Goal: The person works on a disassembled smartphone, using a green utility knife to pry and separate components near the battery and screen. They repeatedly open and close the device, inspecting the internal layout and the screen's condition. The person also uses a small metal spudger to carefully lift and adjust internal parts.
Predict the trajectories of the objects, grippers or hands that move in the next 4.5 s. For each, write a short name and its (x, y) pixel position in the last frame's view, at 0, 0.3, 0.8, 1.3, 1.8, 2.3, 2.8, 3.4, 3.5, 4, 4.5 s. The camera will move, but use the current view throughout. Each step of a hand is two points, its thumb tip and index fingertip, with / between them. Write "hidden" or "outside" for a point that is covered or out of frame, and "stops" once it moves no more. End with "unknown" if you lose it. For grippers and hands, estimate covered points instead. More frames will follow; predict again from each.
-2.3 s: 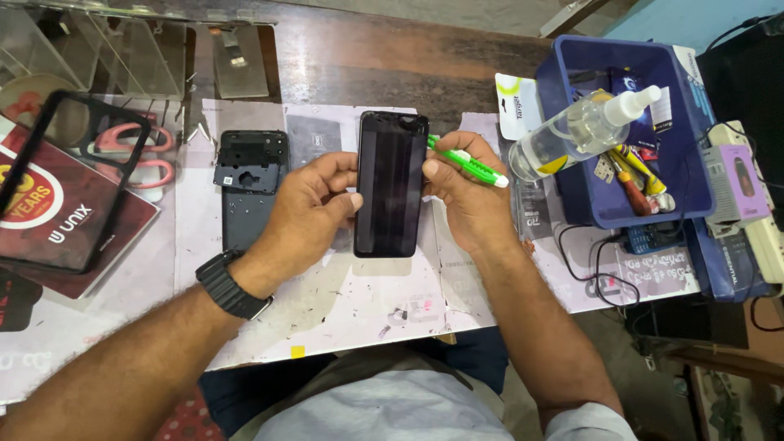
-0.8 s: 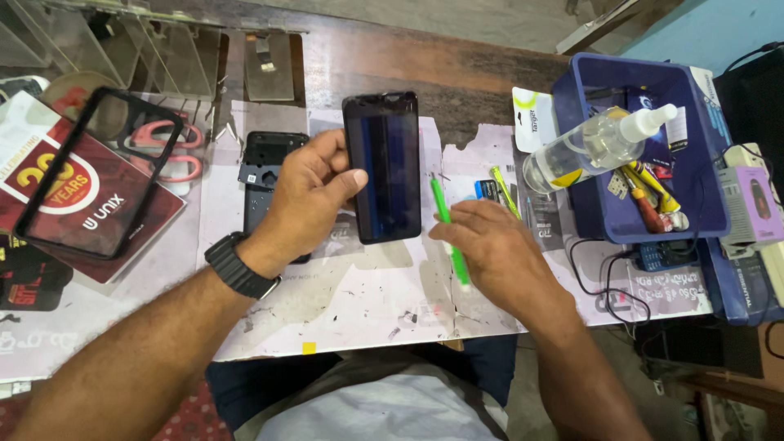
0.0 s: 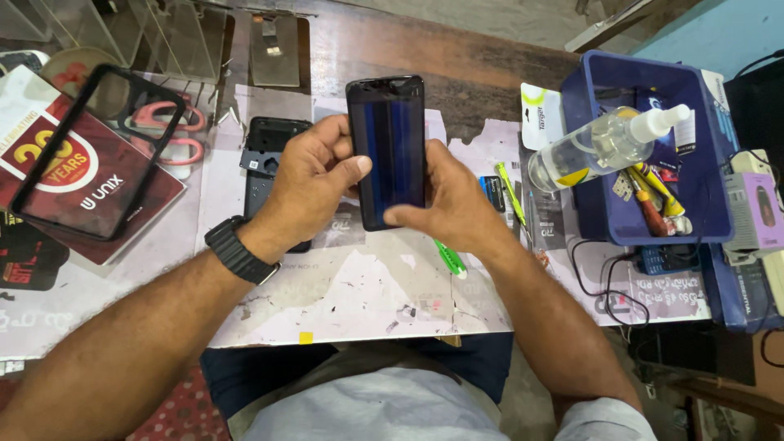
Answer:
disassembled smartphone: (388, 153) (388, 155) (377, 149) (370, 147) (355, 164) (368, 184) (378, 191) stops
green utility knife: (450, 257) (450, 257) (450, 257) (450, 257) (423, 223) (504, 191) (497, 156) (482, 152) stops
left hand: (367, 161)/(377, 133) (369, 162)/(378, 137) (358, 156)/(369, 131) (382, 168)/(363, 118) (340, 146)/(385, 139) (359, 164)/(399, 158) (385, 185)/(409, 167) stops
right hand: (388, 207)/(400, 168) (387, 198)/(397, 158) (418, 196)/(398, 178) (402, 188)/(407, 174) (426, 243)/(441, 221) (504, 176)/(488, 163) (491, 177)/(477, 155) (475, 171)/(463, 159) (475, 170)/(463, 158) (473, 171)/(460, 159) (470, 178)/(463, 162)

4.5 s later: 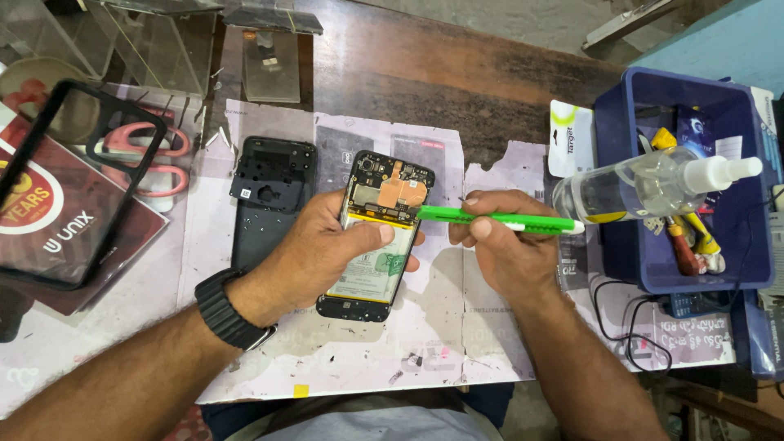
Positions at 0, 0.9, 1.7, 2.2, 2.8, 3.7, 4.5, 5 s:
green utility knife: (500, 220) (494, 215) (489, 223) (473, 230) (472, 208) (492, 216) (495, 207) (462, 252)
left hand: (387, 232)/(412, 218) (389, 236)/(417, 202) (389, 244)/(415, 215) (387, 246)/(416, 221) (390, 246)/(413, 232) (384, 244)/(412, 219) (382, 241)/(410, 217) (380, 232)/(395, 203)
right hand: (482, 226)/(474, 208) (479, 224)/(470, 203) (469, 232)/(460, 214) (443, 241)/(440, 223) (458, 215)/(444, 201) (466, 225)/(462, 208) (487, 218)/(476, 203) (403, 286)/(431, 233)

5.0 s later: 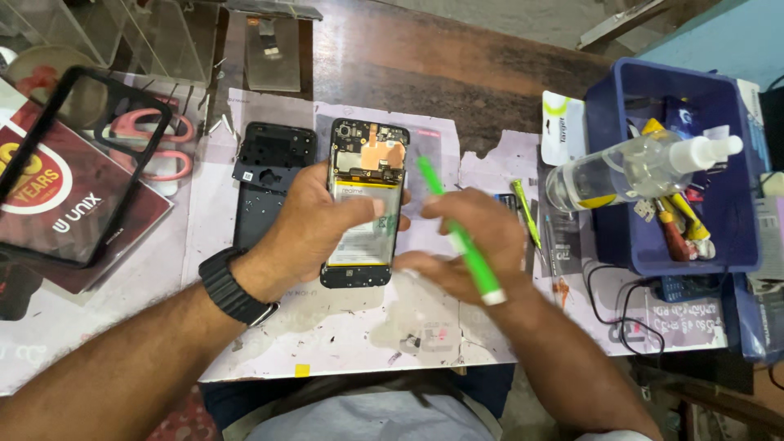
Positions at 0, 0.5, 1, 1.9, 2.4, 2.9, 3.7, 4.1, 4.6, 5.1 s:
disassembled smartphone: (365, 203) (355, 204) (343, 190) (364, 175) (415, 180) (432, 221) (415, 264) (425, 267) stops
green utility knife: (459, 230) (462, 266) (463, 229) (518, 239) stops
left hand: (379, 206)/(394, 180) (351, 185)/(387, 173) (310, 153)/(370, 154) (343, 121)/(373, 130) (388, 169)/(404, 186) (409, 183)/(423, 185) (416, 238)/(426, 213) (424, 238)/(429, 240) (421, 233)/(423, 231) (416, 239)/(417, 238)
right hand: (401, 259)/(429, 206) (474, 281)/(445, 263) (425, 278)/(428, 261) (364, 287)/(359, 266) (487, 224)/(499, 199) (462, 237)/(472, 215) (444, 244)/(448, 237) (444, 240)/(445, 234) (439, 237)/(437, 227) (443, 236)/(438, 232)

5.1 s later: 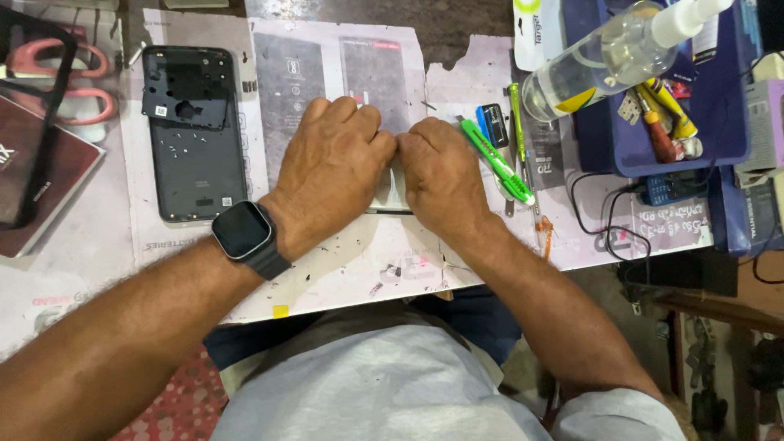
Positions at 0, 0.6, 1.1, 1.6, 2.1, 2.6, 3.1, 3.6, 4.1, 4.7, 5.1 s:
disassembled smartphone: (390, 184) (392, 182) (391, 180) (392, 178) (394, 176) (402, 176) (381, 173) (382, 171) (416, 127) (360, 92) (363, 104)
left hand: (378, 157)/(378, 156) (380, 159)/(379, 149) (377, 156)/(376, 144) (375, 158)/(377, 141) (377, 158)/(377, 143) (386, 155)/(389, 146) (362, 209)/(356, 151) (361, 203)/(358, 145) (398, 130)/(327, 6) (369, 87)/(381, 64) (374, 102)/(391, 83)
right hand: (408, 152)/(402, 148) (402, 152)/(396, 142) (399, 149)/(393, 136) (400, 144)/(395, 135) (402, 144)/(397, 135) (413, 146)/(408, 137) (503, 174)/(511, 152) (447, 189)/(464, 139) (475, 155)/(475, 151) (438, 163)/(428, 150) (512, 147)/(531, 130)

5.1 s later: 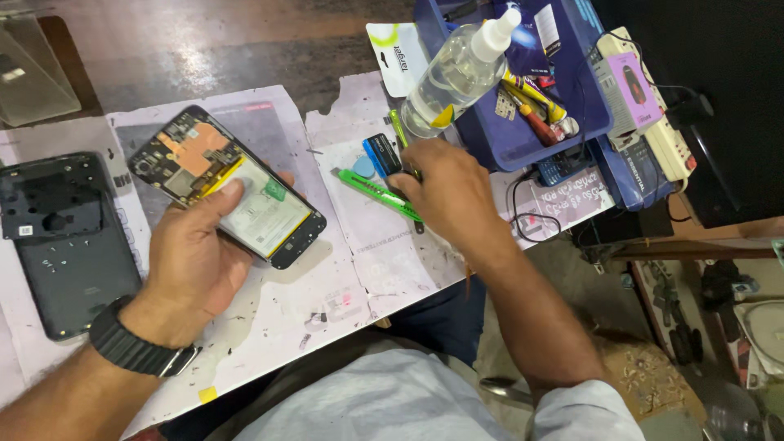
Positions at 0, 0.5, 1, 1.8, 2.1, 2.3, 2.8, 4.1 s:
disassembled smartphone: (228, 187) (236, 201) (241, 204) (237, 217) (237, 211) (238, 209) (238, 209) (237, 219)
curved metal pry blade with blue-black handle: (385, 159) (385, 159) (382, 161) (355, 210) (349, 209) (351, 207) (335, 215) (361, 207)
left hand: (236, 184)/(252, 159) (234, 189)/(264, 169) (241, 193)/(270, 173) (234, 204)/(264, 180) (230, 197)/(261, 176) (227, 195)/(258, 173) (225, 195)/(259, 174) (209, 181)/(265, 182)
right hand: (393, 180)/(406, 161) (382, 179)/(394, 141) (389, 182)/(399, 134) (336, 212)/(350, 192) (327, 209)/(344, 193) (329, 204)/(343, 189) (311, 211)/(318, 197) (312, 218)/(314, 205)

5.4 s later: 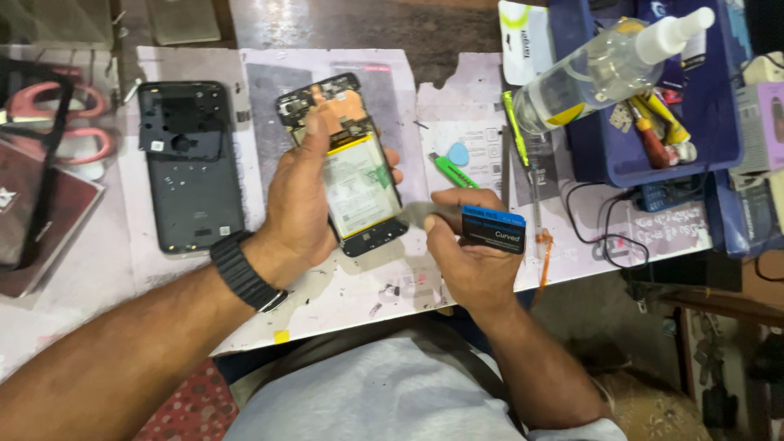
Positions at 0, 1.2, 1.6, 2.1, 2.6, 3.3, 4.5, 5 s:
disassembled smartphone: (342, 165) (353, 147) (353, 147) (351, 152) (346, 159) (344, 164) (325, 158) (323, 156)
curved metal pry blade with blue-black handle: (472, 225) (410, 168) (410, 168) (410, 168) (410, 168) (410, 168) (397, 142) (444, 159)
thin dark metal spudger: (506, 165) (506, 165) (506, 165) (506, 165) (506, 165) (557, 127) (385, 139) (519, 112)
left hand: (307, 112)/(371, 132) (312, 98)/(380, 117) (312, 96)/(381, 118) (313, 103)/(381, 119) (311, 107)/(379, 125) (309, 113)/(376, 127) (290, 119)/(353, 121) (291, 116)/(352, 126)
right hand: (431, 224)/(443, 200) (431, 246)/(441, 234) (436, 246)/(444, 233) (511, 189)/(528, 158) (516, 189)/(532, 157) (552, 167)/(557, 154) (393, 159)/(422, 160) (500, 148)/(498, 152)

